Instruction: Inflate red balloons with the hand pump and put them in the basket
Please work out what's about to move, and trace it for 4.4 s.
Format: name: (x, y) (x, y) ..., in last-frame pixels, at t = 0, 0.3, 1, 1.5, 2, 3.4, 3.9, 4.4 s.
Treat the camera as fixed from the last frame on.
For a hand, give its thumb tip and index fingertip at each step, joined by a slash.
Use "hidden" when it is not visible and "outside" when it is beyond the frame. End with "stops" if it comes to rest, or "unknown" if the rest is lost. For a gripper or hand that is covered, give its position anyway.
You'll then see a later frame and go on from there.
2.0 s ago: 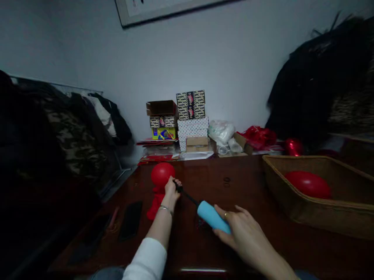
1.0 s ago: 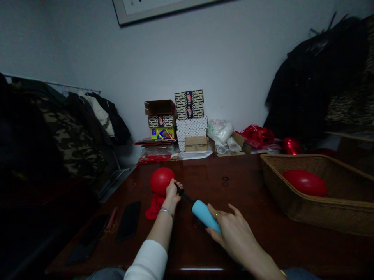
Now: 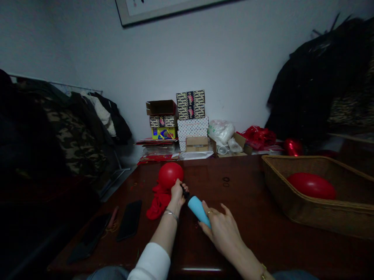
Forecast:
red balloon: (171, 175) (158, 175) (172, 176) (161, 177) (172, 181) (169, 176) (164, 176) (176, 177)
light blue hand pump: (200, 212) (204, 213) (200, 211) (209, 216) (204, 212) (200, 212) (210, 220) (202, 214)
left hand: (180, 179)/(181, 183) (172, 173)/(173, 177) (183, 178)/(185, 184) (176, 174)/(176, 179) (186, 181)/(188, 186) (183, 181)/(184, 185) (176, 177)/(177, 180) (186, 181)/(187, 188)
right hand: (203, 221)/(202, 202) (210, 226)/(207, 205) (203, 219)/(203, 200) (216, 229)/(212, 207) (208, 221)/(208, 203) (205, 223)/(204, 203) (218, 232)/(213, 209) (207, 223)/(206, 204)

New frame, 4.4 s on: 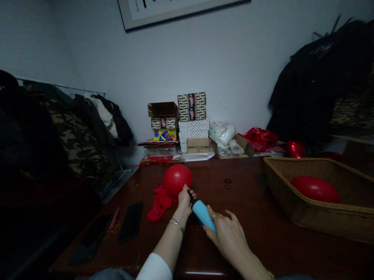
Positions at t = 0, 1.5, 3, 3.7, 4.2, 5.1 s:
red balloon: (178, 179) (171, 180) (168, 178) (176, 180) (168, 178) (170, 179)
light blue hand pump: (204, 216) (206, 219) (216, 226) (204, 217) (213, 224) (208, 221)
left hand: (187, 182)/(189, 189) (183, 183)/(184, 187) (180, 179)/(179, 182) (187, 184)/(188, 189) (179, 178)/(178, 182) (181, 182)/(181, 185)
right hand: (209, 225)/(207, 206) (212, 230)/(209, 209) (226, 241)/(219, 215) (209, 226)/(208, 206) (222, 239)/(216, 214) (215, 232)/(212, 211)

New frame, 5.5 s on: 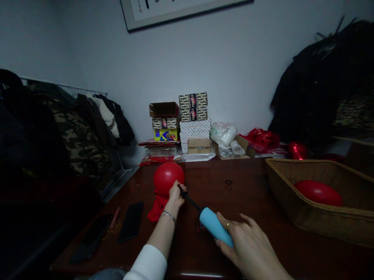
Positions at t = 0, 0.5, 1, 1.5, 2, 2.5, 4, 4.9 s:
red balloon: (169, 178) (178, 179) (173, 177) (176, 181) (173, 179) (172, 179) (179, 179) (176, 179)
light blue hand pump: (214, 226) (205, 218) (213, 225) (208, 219) (211, 223) (212, 222) (206, 217) (210, 218)
left hand: (179, 180)/(179, 184) (189, 186)/(190, 191) (181, 179)/(181, 182) (191, 187)/(192, 192) (184, 183)/(184, 186) (185, 184)/(185, 187) (190, 185)/(192, 189) (189, 181)/(191, 186)
right hand: (222, 239)/(217, 216) (209, 227)/(209, 208) (221, 238)/(215, 214) (213, 228)/(212, 208) (217, 233)/(214, 212) (220, 232)/(216, 213) (211, 225)/(211, 206) (215, 226)/(214, 207)

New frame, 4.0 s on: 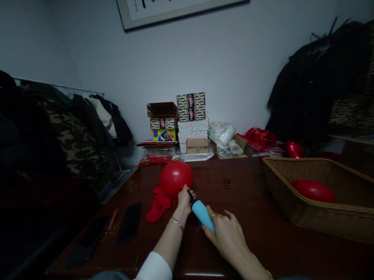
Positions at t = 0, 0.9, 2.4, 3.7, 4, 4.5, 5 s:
red balloon: (176, 179) (173, 179) (178, 178) (175, 179) (174, 180) (172, 180) (164, 181)
light blue hand pump: (203, 216) (207, 217) (204, 215) (203, 217) (205, 217) (210, 218) (233, 214)
right hand: (208, 224)/(208, 206) (212, 225)/(211, 206) (209, 225)/(208, 205) (208, 226)/(208, 207) (210, 226)/(208, 207) (214, 228)/(212, 208) (233, 215)/(231, 201)

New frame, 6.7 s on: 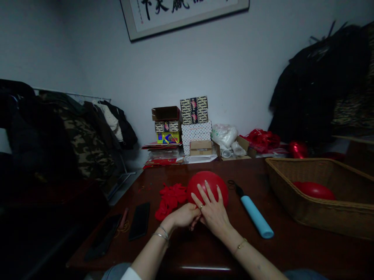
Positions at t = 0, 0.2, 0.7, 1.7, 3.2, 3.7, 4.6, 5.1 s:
red balloon: (207, 191) (215, 197) (200, 223) (182, 202) (182, 208) (184, 207) (187, 206) (187, 206)
left hand: (202, 211)/(197, 222) (199, 207)/(194, 215) (188, 202)/(191, 199) (184, 200)/(187, 191) (184, 198)/(186, 192) (186, 198)/(188, 192) (190, 199)/(192, 193) (193, 199)/(195, 192)
right hand: (198, 213)/(192, 194) (199, 211)/(196, 193) (195, 222)/(197, 185) (183, 211)/(188, 184) (208, 232)/(202, 221) (208, 234)/(205, 223) unknown

